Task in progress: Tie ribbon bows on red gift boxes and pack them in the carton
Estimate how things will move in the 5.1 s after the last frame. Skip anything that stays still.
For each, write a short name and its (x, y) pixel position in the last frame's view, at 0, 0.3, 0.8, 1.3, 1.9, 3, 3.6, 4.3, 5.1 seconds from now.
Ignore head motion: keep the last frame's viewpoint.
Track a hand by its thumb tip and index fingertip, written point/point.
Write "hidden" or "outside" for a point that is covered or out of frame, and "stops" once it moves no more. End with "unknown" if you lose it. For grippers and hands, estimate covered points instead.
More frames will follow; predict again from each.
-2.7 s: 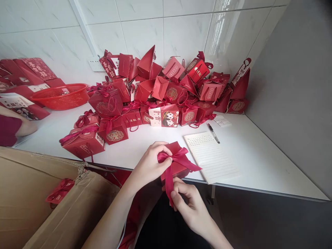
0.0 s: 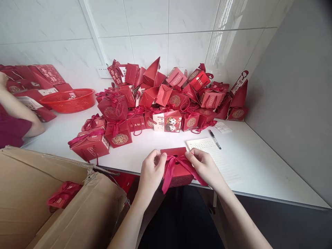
left hand: (166, 153)/(161, 164) (163, 156)/(161, 167) (165, 156)/(162, 167) (167, 155)/(162, 165) (166, 155)/(161, 165) (177, 159)/(169, 147) (167, 152)/(169, 157) (175, 155)/(173, 160) (166, 156)/(163, 152)
right hand: (185, 151)/(192, 162) (186, 151)/(191, 164) (188, 151)/(193, 160) (177, 178)/(170, 172) (181, 183)/(175, 183) (203, 168)/(205, 182) (180, 187)/(176, 177) (186, 179)/(182, 180) (185, 179)/(182, 179)

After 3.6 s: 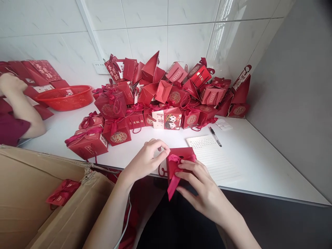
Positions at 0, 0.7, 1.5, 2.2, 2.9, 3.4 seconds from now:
left hand: (166, 151)/(168, 156) (174, 154)/(173, 159) (165, 155)/(162, 151) (172, 153)/(166, 165) (169, 154)/(163, 165) (173, 154)/(167, 162)
right hand: (179, 186)/(176, 177) (185, 178)/(182, 179) (185, 179)/(182, 178) (190, 149)/(199, 162) (196, 154)/(196, 153) (196, 179)/(199, 144)

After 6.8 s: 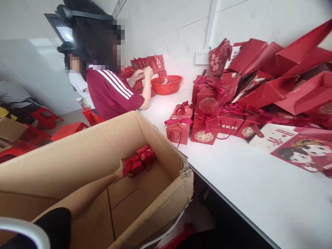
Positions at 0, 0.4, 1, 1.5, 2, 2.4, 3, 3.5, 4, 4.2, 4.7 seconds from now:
red gift box with wide satin bow: (134, 171) (146, 172) stops

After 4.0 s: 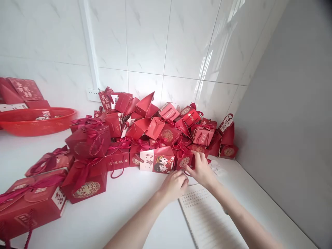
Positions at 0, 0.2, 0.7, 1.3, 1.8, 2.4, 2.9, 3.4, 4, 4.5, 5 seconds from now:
small red gift box with gold emblem and cord handles: (184, 159) (182, 156) (191, 160) (191, 171) (191, 173) (191, 175) (200, 187) outside outside outside outside
left hand: (186, 180)/(188, 185) (182, 177)/(185, 179) (180, 175)/(181, 175) (185, 169)/(180, 158) (184, 174)/(181, 175) (149, 143)/(151, 148) (201, 120)/(210, 120) (149, 147)/(138, 175) (175, 245)/(170, 224) (168, 238)/outside (156, 238)/outside
right hand: (186, 164)/(190, 152) (176, 162)/(186, 148) (191, 165)/(200, 147) (201, 189)/(202, 164) (207, 167)/(208, 174) (244, 155)/(245, 160) (220, 114)/(218, 125) (268, 158)/(273, 171) outside (199, 220)/(202, 228) (212, 236)/(210, 242)

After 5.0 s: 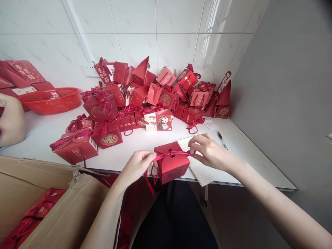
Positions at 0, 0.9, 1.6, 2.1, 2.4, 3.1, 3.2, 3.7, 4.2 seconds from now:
left hand: (156, 153)/(154, 167) (157, 156)/(155, 166) (158, 150)/(151, 163) (158, 155)/(152, 166) (156, 155)/(151, 166) (157, 157)/(151, 168) (157, 158)/(150, 168) (156, 154)/(156, 154) (159, 157)/(160, 158)
right hand: (192, 152)/(191, 155) (183, 140)/(182, 155) (181, 160)/(184, 158) (193, 153)/(193, 161) (198, 162)/(205, 164) (182, 154)/(190, 159) (183, 155)/(189, 159) (187, 158)/(184, 149) (177, 156)/(176, 160)

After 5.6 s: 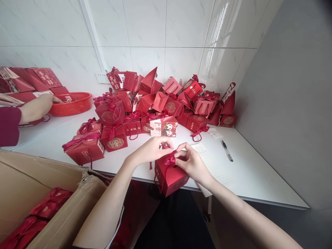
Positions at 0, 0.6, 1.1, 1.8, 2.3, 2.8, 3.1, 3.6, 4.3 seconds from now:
left hand: (171, 149)/(174, 151) (172, 160)/(174, 162) (170, 155)/(174, 165) (167, 153)/(170, 164) (168, 153)/(171, 166) (168, 153)/(172, 167) (167, 154)/(167, 168) (163, 157)/(166, 165) (165, 167)/(167, 172)
right hand: (171, 160)/(178, 153) (173, 157)/(177, 156) (175, 156)/(175, 158) (179, 162)/(175, 163) (181, 157)/(178, 160) (178, 163)/(176, 161) (180, 157)/(178, 162) (193, 159)/(188, 162) (179, 160)/(185, 167)

